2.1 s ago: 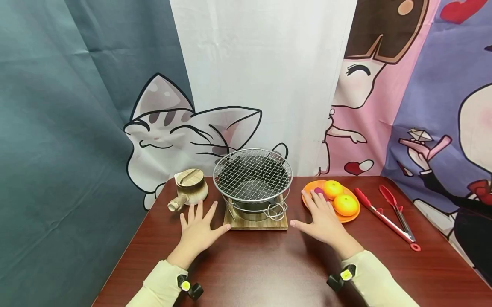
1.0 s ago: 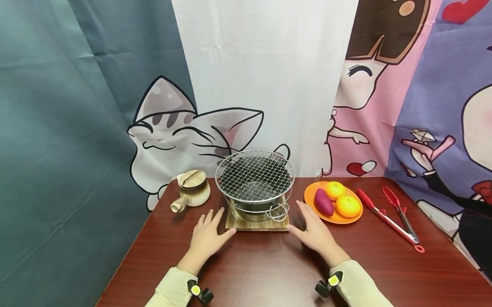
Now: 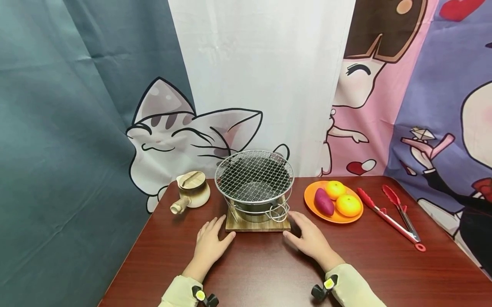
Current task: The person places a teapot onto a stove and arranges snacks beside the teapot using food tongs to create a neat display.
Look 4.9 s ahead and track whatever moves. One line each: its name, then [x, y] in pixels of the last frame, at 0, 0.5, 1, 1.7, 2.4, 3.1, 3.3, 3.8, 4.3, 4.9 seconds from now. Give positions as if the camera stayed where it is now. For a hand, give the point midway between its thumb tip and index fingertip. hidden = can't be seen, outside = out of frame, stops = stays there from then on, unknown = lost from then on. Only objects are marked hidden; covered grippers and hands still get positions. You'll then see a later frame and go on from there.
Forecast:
right hand: [285, 225] [281, 232] [276, 235] stops

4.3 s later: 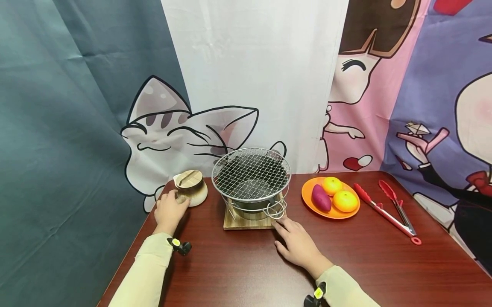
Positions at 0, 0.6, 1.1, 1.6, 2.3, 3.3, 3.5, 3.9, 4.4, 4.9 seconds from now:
brown and cream ceramic teapot: [191, 188] [191, 188] [191, 188] [191, 187] [191, 188] [191, 183] [190, 182] [191, 179] [189, 176] [189, 174]
left hand: [180, 196] [180, 200] [180, 199] [180, 201] [181, 201] [179, 195] [178, 194] [179, 191] [177, 188] [176, 185]

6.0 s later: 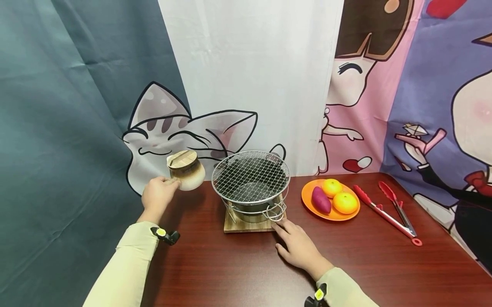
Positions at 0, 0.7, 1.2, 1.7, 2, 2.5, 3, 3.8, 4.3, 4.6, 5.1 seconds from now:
brown and cream ceramic teapot: [186, 170] [186, 164] [187, 160] [189, 157] [192, 156] [197, 153] [201, 151] [210, 149] [215, 149] [218, 148] [223, 149]
left hand: [174, 182] [173, 176] [173, 171] [176, 169] [179, 167] [183, 164] [188, 162] [197, 159] [203, 159] [205, 159] [209, 158]

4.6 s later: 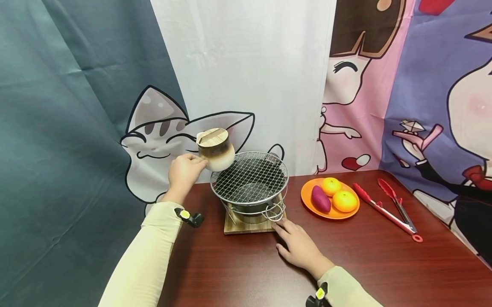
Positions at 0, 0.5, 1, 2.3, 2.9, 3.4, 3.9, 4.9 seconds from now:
brown and cream ceramic teapot: [216, 149] [221, 150] [225, 150] [227, 153] stops
left hand: [203, 161] [207, 160] [212, 160] [213, 163] [215, 164] [214, 163] [207, 158] [183, 171]

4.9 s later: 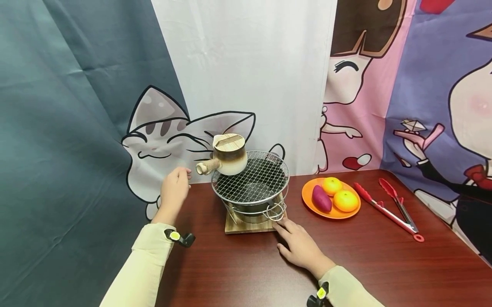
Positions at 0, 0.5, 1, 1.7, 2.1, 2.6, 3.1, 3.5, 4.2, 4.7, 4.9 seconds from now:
left hand: [184, 171] [191, 185] [200, 197] [219, 216] [226, 222] [231, 224] [238, 227] [243, 229] [247, 232] stops

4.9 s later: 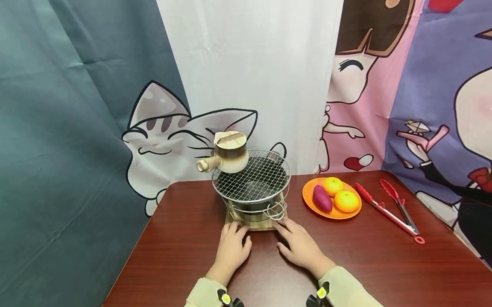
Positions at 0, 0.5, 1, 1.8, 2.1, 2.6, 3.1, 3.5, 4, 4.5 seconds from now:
right hand: [275, 235] [275, 235] [275, 235] [275, 235] [275, 234] [286, 232] [305, 229] [320, 228] [339, 229] [357, 225]

